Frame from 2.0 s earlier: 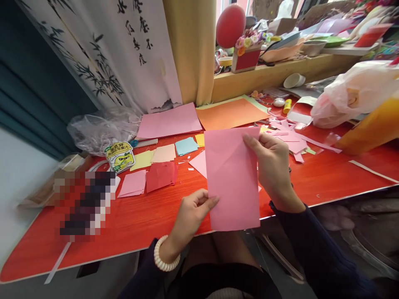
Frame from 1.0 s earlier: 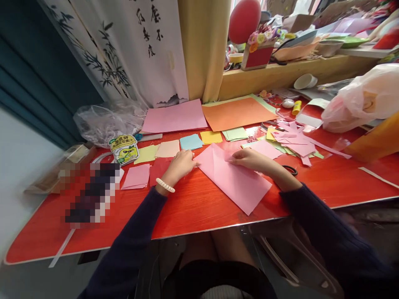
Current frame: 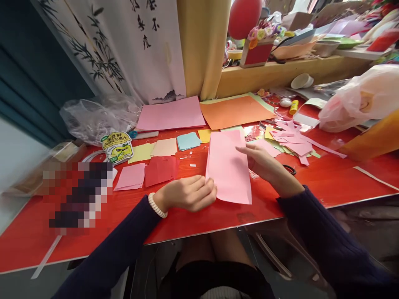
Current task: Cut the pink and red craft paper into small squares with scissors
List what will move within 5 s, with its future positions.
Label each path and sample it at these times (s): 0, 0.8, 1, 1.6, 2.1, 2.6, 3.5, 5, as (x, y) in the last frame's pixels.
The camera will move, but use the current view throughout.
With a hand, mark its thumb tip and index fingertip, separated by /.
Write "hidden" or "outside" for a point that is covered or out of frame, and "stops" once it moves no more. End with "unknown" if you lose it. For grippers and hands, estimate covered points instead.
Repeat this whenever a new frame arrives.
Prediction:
pink paper sheet: (229, 166) (221, 179) (220, 181) (219, 183) (218, 182) (217, 182) (210, 177) (208, 138)
second pink paper sheet: (227, 168) (222, 180) (224, 180) (221, 182) (220, 182) hidden hidden hidden
left hand: (209, 202)/(216, 197) (202, 159)/(197, 164) (200, 157)/(195, 159) (200, 155)/(197, 158) (196, 151)/(191, 164) (194, 148)/(189, 165) (186, 145)/(183, 162) (209, 166)/(209, 171)
right hand: (236, 146)/(231, 152) (225, 154)/(218, 147) (225, 155)/(218, 148) (224, 151)/(224, 158) (220, 149)/(226, 159) (221, 150)/(223, 158) (214, 161)/(213, 165) (221, 163)/(217, 162)

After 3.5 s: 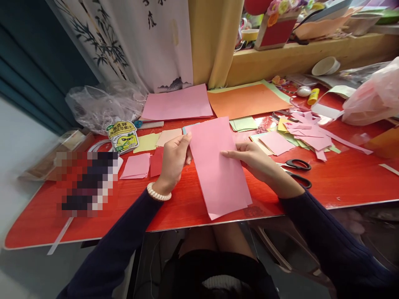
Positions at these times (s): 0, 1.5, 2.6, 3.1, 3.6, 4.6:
pink paper sheet: (217, 168) (217, 127) (188, 103) (200, 115) (193, 110) (192, 92)
black-handled scissors: (294, 171) (294, 171) (294, 171) (289, 171) (262, 193) (246, 188)
left hand: (192, 133)/(189, 152) (217, 157)/(216, 162) (211, 157)/(211, 149) (215, 158)/(216, 152) (215, 156)/(214, 152) (218, 159)/(217, 162)
right hand: (223, 151)/(220, 156) (230, 154)/(225, 153) (256, 164)/(244, 154) (299, 180)/(293, 171) (263, 204)/(258, 179) (250, 199)/(232, 177)

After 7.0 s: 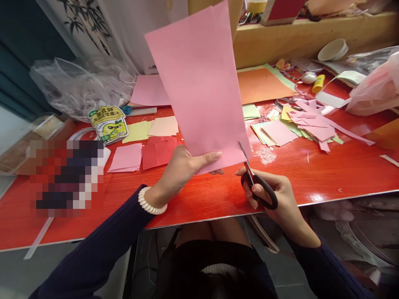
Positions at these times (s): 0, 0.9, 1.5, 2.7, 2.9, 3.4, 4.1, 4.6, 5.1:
pink paper sheet: (201, 90) (204, 88) (207, 100) (211, 114) (211, 116) (210, 120) (213, 116) (210, 115) (215, 120)
black-handled scissors: (254, 179) (255, 177) (254, 176) (256, 173) (257, 171) (254, 169) (258, 169) (254, 167) (258, 166)
left hand: (222, 154)/(225, 153) (227, 157)/(227, 153) (228, 158)/(228, 151) (231, 162)/(231, 155) (232, 162)/(230, 155) (231, 162)/(229, 158) (232, 166)/(231, 159) (231, 165)/(230, 157) (233, 169)/(232, 163)
right hand: (248, 185)/(238, 176) (251, 182)/(237, 172) (248, 181)/(246, 187) (252, 175)/(247, 145) (252, 174)/(246, 145) (247, 172)/(246, 143) (256, 170)/(248, 142) (248, 169)/(251, 139) (252, 166)/(249, 139)

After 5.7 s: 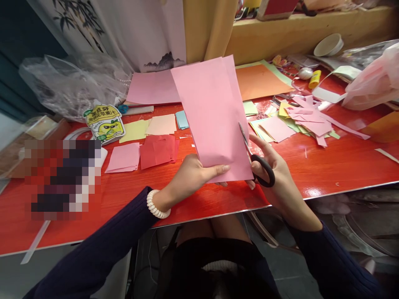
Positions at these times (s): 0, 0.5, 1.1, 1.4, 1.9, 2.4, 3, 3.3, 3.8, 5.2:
pink paper sheet: (212, 119) (215, 118) (215, 120) (214, 120) (221, 122) (220, 124) (225, 129) (226, 130) (225, 131) (233, 137)
black-handled scissors: (254, 160) (258, 157) (258, 154) (255, 154) (260, 152) (259, 150) (261, 146) (263, 145) (259, 146) (267, 145)
left hand: (233, 166)/(231, 159) (235, 169)/(235, 162) (235, 170)/(233, 166) (234, 170)/(234, 165) (235, 173)/(233, 172) (236, 174)/(236, 168) (237, 179)/(237, 174) (238, 179)/(238, 173) (239, 179)/(238, 174) (242, 186)/(240, 184)
right hand: (247, 161)/(246, 135) (253, 158)/(248, 134) (252, 154)/(246, 132) (247, 155)/(247, 131) (254, 151)/(250, 129) (251, 151)/(249, 127) (255, 146)/(250, 126) (255, 144)/(250, 123) (250, 145)/(251, 124) (254, 136)/(253, 118)

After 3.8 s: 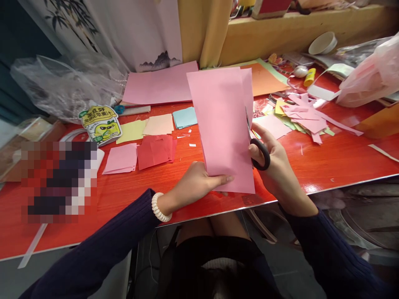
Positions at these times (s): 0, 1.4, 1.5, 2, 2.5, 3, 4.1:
pink paper sheet: (222, 130) (230, 136) (233, 138) (234, 139) (234, 140) (236, 142) (235, 146)
black-handled scissors: (256, 144) (264, 143) (270, 142) (272, 138) (273, 136) (280, 130) (273, 130)
left hand: (236, 178)/(235, 173) (239, 184)/(238, 182) (239, 185)/(237, 184) (240, 187)/(236, 188) (240, 188)/(236, 190) (240, 189)/(236, 191) (240, 190)/(238, 179)
right hand: (246, 143)/(247, 122) (249, 134)/(249, 117) (253, 130)/(249, 115) (253, 128)/(248, 110) (256, 124)/(251, 108) (261, 116)/(256, 102) (256, 116)/(250, 122)

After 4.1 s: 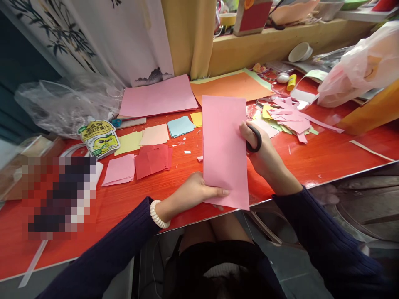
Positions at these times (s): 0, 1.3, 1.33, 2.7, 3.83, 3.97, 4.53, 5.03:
pink paper sheet: (225, 151) (160, 110) (160, 110) (174, 123) (188, 130) (192, 139) (195, 141) (199, 139)
black-handled scissors: (252, 136) (200, 188) stops
narrow pink paper strips: hidden (219, 143) (219, 143) (234, 162) hidden hidden hidden (341, 138)
left hand: (232, 192)/(231, 182) (183, 165)/(185, 162) (184, 165)/(186, 163) (190, 172)/(193, 166) (196, 171)/(200, 169) (199, 171)/(197, 177) (202, 175)/(204, 175) (203, 170)/(204, 176)
right hand: (239, 124)/(236, 129) (209, 172)/(204, 165) (211, 170)/(205, 163) (228, 138)/(220, 128) unknown

